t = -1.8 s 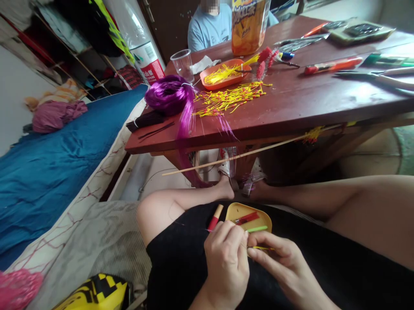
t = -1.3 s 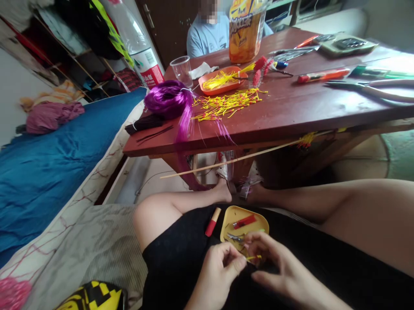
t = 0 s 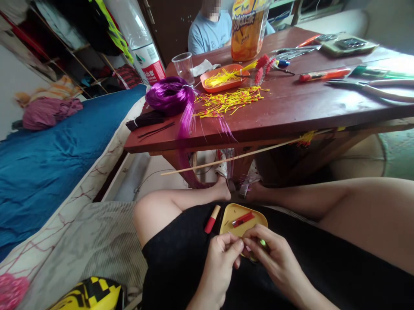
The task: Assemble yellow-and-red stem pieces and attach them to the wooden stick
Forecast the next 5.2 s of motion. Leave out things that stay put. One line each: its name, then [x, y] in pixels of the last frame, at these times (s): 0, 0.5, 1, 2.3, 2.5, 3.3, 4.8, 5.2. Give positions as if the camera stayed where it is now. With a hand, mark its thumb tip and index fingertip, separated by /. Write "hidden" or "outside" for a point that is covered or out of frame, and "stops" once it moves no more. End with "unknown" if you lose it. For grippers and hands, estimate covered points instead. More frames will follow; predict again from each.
wooden spool of red thread: [212, 219] [212, 219] [212, 219] [213, 210] [217, 227] [259, 285] [244, 276] outside
green-handled needle tool: [261, 242] [259, 237] [251, 247] [284, 225] [280, 228] [278, 248] [267, 306] outside
yellow-and-red stem piece: [244, 244] [236, 238] [236, 233] [269, 220] [265, 226] [269, 251] [267, 285] outside
left hand: [246, 239]/[250, 250] [235, 235]/[234, 242] [235, 236]/[237, 242] [209, 219]/[212, 210] [216, 237]/[220, 217] outside/[266, 303] [248, 262]/[257, 273] outside
right hand: [245, 239]/[247, 251] [252, 240]/[244, 236] [254, 251]/[242, 249] [279, 212]/[271, 216] [276, 217]/[270, 228] [269, 231]/[268, 251] [268, 303]/outside outside

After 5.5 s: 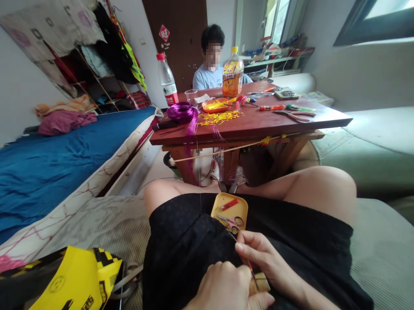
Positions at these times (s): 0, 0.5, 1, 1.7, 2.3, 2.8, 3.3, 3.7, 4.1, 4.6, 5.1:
wooden spool of red thread: [257, 283] [260, 284] [221, 228] [187, 196] [207, 200] stops
small pink-handled scissors: [230, 224] [230, 224] [230, 224] [230, 224] [230, 224] [230, 224] [230, 224] [229, 225] [237, 202] [236, 200] [242, 214]
green-handled needle tool: hidden hidden hidden [294, 187] [260, 181] hidden hidden hidden [233, 212] stops
yellow-and-red stem piece: [250, 265] [251, 266] [264, 197] [281, 191] [253, 196] [230, 201] [211, 207] [213, 207] [220, 212] [223, 220] [217, 215]
left hand: [268, 298]/[249, 283] [269, 297]/[249, 283] [226, 210]/[230, 213] [189, 186]/[190, 188] [201, 191]/[199, 186] [229, 204]/[226, 214] [206, 204]/[204, 205] [206, 206]/[202, 207] [214, 204]/[213, 210] [223, 207]/[220, 217] [216, 203]/[214, 213]
right hand: [234, 243]/[246, 256] [233, 238]/[243, 252] [270, 190]/[269, 199] [285, 181]/[283, 188] [258, 181]/[259, 190] [241, 199]/[242, 206] [229, 218]/[228, 217] [235, 223]/[235, 223] [232, 205]/[237, 199] [225, 202]/[232, 199] [232, 217]/[234, 215]

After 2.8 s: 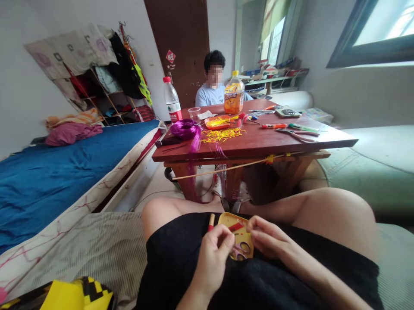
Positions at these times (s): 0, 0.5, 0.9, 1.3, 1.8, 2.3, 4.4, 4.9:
small pink-handled scissors: [239, 250] [239, 250] [236, 253] [246, 231] [244, 227] [252, 244] [242, 249] [242, 248]
yellow-and-red stem piece: [239, 230] [218, 236] [220, 235] [227, 242] [231, 253] [224, 246] [228, 238] hidden
left hand: [238, 234]/[235, 246] [213, 232]/[210, 233] [212, 232]/[208, 235] [221, 231]/[220, 239] [231, 237]/[228, 249] [223, 230]/[221, 243] [228, 235]/[225, 242] unknown
right hand: [251, 228]/[252, 236] [236, 245]/[236, 244] [244, 253]/[243, 252] [241, 236]/[247, 228] [234, 231]/[240, 226] [242, 250]/[243, 246] [232, 256]/[239, 269] [231, 255]/[244, 270]

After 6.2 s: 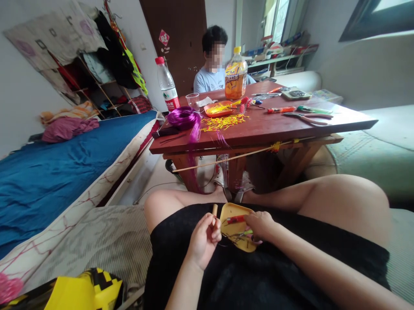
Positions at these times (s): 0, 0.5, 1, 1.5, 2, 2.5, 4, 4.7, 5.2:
red lighter: [236, 220] [247, 213] [259, 206] [254, 226] [245, 233] [245, 232] [245, 231] [246, 233] hidden
left hand: [216, 216]/[212, 226] [217, 216]/[215, 225] [222, 218]/[220, 228] [236, 227]/[234, 234] [235, 226]/[231, 237] [236, 226]/[233, 237] [236, 226]/[234, 236] [235, 225]/[234, 237] [232, 231]/[234, 246]
right hand: [248, 230]/[247, 223] [236, 227]/[234, 220] [256, 212]/[248, 213] [237, 231]/[238, 232] [242, 217]/[248, 246] stops

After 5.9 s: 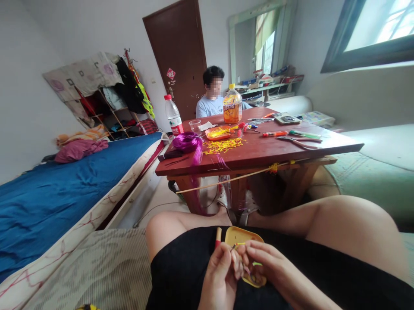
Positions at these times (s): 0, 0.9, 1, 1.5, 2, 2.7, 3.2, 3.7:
yellow-and-red stem piece: [234, 248] [245, 248] [244, 249] [241, 250] [229, 237] [191, 202] [178, 197] [186, 194]
left hand: [230, 249]/[232, 264] [234, 249]/[242, 260] [236, 246]/[245, 256] [242, 248]/[243, 257] [233, 237]/[231, 247] [191, 206]/[193, 210] [179, 199]/[180, 204] [186, 195]/[184, 200]

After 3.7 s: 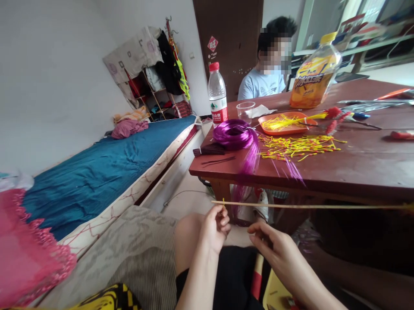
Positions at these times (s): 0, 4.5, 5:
right hand: [250, 234]/[248, 238] [264, 164]/[255, 159] [273, 162]/[262, 154]

